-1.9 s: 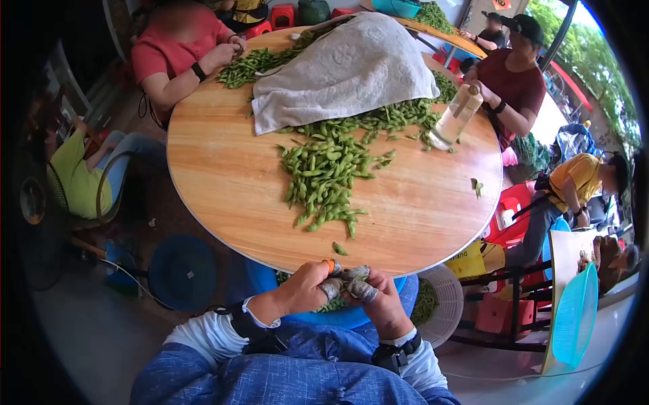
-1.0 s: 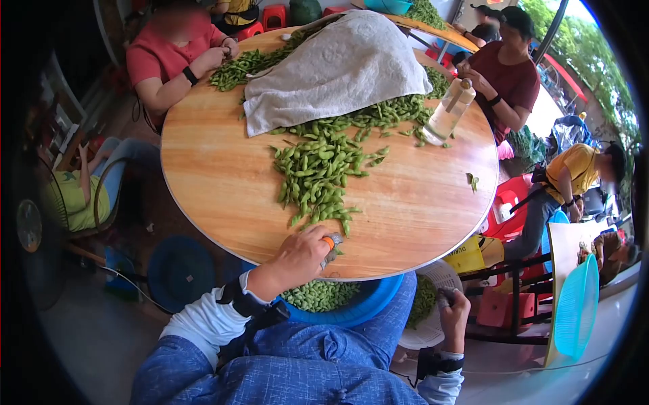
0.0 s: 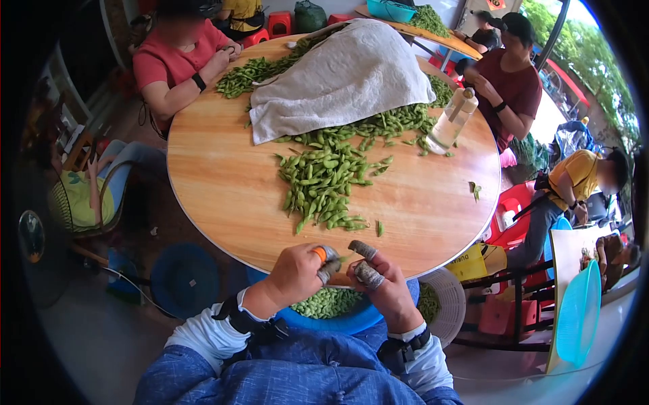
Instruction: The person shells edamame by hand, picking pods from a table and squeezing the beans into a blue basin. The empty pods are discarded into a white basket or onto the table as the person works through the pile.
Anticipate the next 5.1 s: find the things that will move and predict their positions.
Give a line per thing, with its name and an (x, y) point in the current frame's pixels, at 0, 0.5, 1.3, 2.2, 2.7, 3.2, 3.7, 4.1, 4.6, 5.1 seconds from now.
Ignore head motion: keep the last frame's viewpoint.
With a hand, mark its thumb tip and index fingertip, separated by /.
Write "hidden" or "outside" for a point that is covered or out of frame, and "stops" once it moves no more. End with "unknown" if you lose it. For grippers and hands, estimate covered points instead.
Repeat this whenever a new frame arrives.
green edamame pod: (340, 260) (344, 273) (345, 273) (341, 274) (345, 277) (331, 277) (347, 275) (347, 284) stops
left hand: (332, 264)/(330, 255) (343, 281)/(339, 275) (339, 283)/(340, 282) (328, 268)/(334, 280) (334, 282)/(335, 277) (317, 275)/(330, 271) (335, 283)/(338, 277) (336, 291)/(340, 293) (346, 283)/(345, 277) (342, 282)/(342, 285)
right hand: (359, 266)/(352, 253) (357, 275)/(349, 265) (354, 278)/(345, 274) (352, 282)/(344, 272) (349, 290)/(346, 282) (335, 288)/(339, 280) (358, 275)/(345, 268) (354, 287)/(346, 275) (354, 278)/(349, 269) (347, 283)/(340, 274)

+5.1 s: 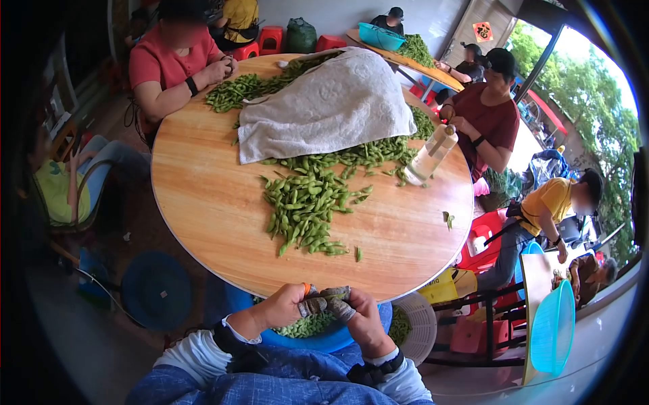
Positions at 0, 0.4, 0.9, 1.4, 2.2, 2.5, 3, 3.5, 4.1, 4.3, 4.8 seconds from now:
green edamame pod: (327, 302) (326, 304) (412, 247) stops
green edamame pod: hidden hidden hidden hidden hidden hidden hidden (340, 253) (330, 317) (323, 309) (315, 309)
left hand: (326, 304)/(325, 307) (315, 297)/(320, 306) (320, 296)/(322, 302) (321, 304)/(320, 308) (316, 334)/(322, 324) (310, 339)/(314, 330) (337, 241)/(339, 240) (343, 253)/(341, 251) (322, 316)/(328, 315) (314, 313)/(316, 309) (296, 321)/(297, 305)
right hand: (331, 304)/(324, 296) (343, 300)/(331, 293) (341, 306)/(336, 290) (327, 311)/(324, 300) (377, 284)/(378, 276) (320, 305)/(317, 294) (400, 273)/(400, 264) (358, 291)/(359, 271) (339, 318)/(333, 304) (335, 312)/(332, 296) (327, 313)/(317, 308)

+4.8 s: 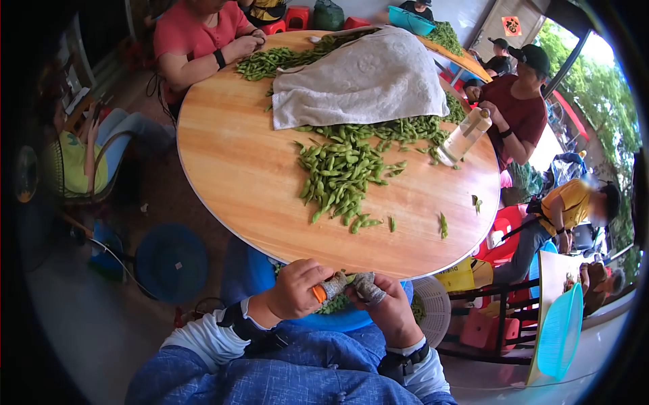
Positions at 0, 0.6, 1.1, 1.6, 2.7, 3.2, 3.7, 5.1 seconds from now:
green edamame pod: (350, 278) (343, 286) (341, 287) (350, 285) (376, 273) (370, 272) (370, 275) (453, 243)
left hand: (328, 291)/(333, 273) (325, 294)/(329, 281) (329, 293)/(330, 280) (334, 285)/(345, 274) (367, 278)/(367, 284) (362, 283)/(361, 282) (358, 281)/(360, 278) (394, 225)/(393, 220)
right hand: (362, 284)/(351, 278) (349, 289)/(341, 288) (345, 297)/(342, 292) (362, 291)/(358, 289) (383, 286)/(375, 279) (372, 282)/(368, 275) (378, 288)/(371, 277) (421, 244)/(422, 235)

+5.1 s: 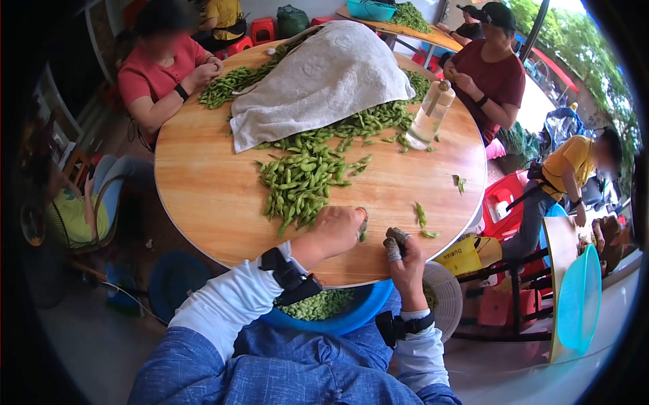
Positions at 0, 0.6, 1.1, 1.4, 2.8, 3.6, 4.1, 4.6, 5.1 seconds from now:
small green edamame pod: (362, 235) (384, 226) (400, 219) stops
green edamame pod: hidden (337, 227) (342, 227) (347, 261) (406, 218) stops
green edamame pod: hidden hidden hidden (324, 224) (342, 239) (330, 273) (323, 277) (324, 280) (326, 282)
left hand: (358, 227)/(356, 222) (333, 273)/(325, 265) (336, 231)/(334, 220) (344, 260)/(343, 264) (339, 244)/(346, 240) (328, 281)/(331, 268) (315, 286)/(322, 271) (322, 286)/(327, 289) (325, 288)/(329, 291)
right hand: (391, 242)/(392, 232) (401, 224)/(402, 213) (395, 244)/(397, 233) (363, 273)/(355, 265) (358, 268)/(365, 242) (345, 280)/(340, 271) (346, 280)/(338, 276) (340, 285)/(332, 279) (341, 286)/(335, 280)

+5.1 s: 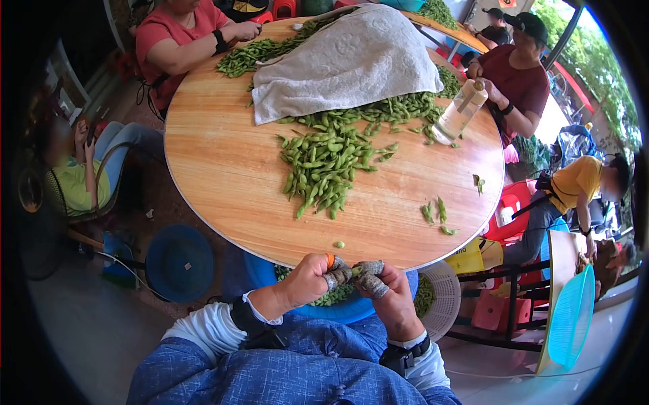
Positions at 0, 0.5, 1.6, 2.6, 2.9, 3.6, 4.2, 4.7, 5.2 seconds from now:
left hand: (346, 278)/(351, 281) (345, 280)/(350, 267) (350, 281)/(354, 273) (342, 274)/(345, 267) (336, 281)/(343, 265) (337, 280)/(345, 265) (341, 285)/(349, 269) (343, 281)/(346, 272) (348, 272)/(355, 275)

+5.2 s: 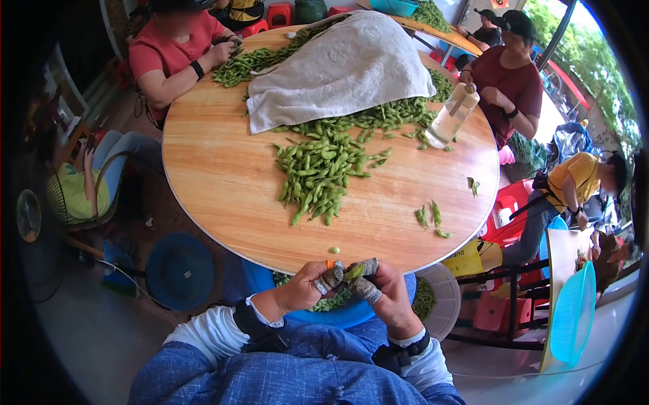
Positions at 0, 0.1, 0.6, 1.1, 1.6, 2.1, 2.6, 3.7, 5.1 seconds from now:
green edamame pod: (354, 272) (355, 271) (350, 271) (351, 275) (349, 271) (353, 269) (349, 268) (352, 256) hidden
green edamame pod: hidden hidden hidden hidden hidden hidden hidden (327, 248) (340, 244)
left hand: (342, 276)/(350, 279) (341, 272)/(350, 276) (346, 284)/(349, 271) (346, 290)/(356, 291) (328, 286)/(338, 269) (340, 279)/(344, 273) (342, 273)/(344, 267) (323, 250)/(332, 244) (330, 236)/(338, 230)
right hand: (356, 282)/(351, 271) (357, 282)/(351, 271) (361, 274)/(353, 270) (361, 281)/(352, 271) (353, 280)/(349, 273) (355, 281)/(351, 270) (354, 281)/(353, 273) (356, 261)/(358, 253) (349, 250)/(348, 238)

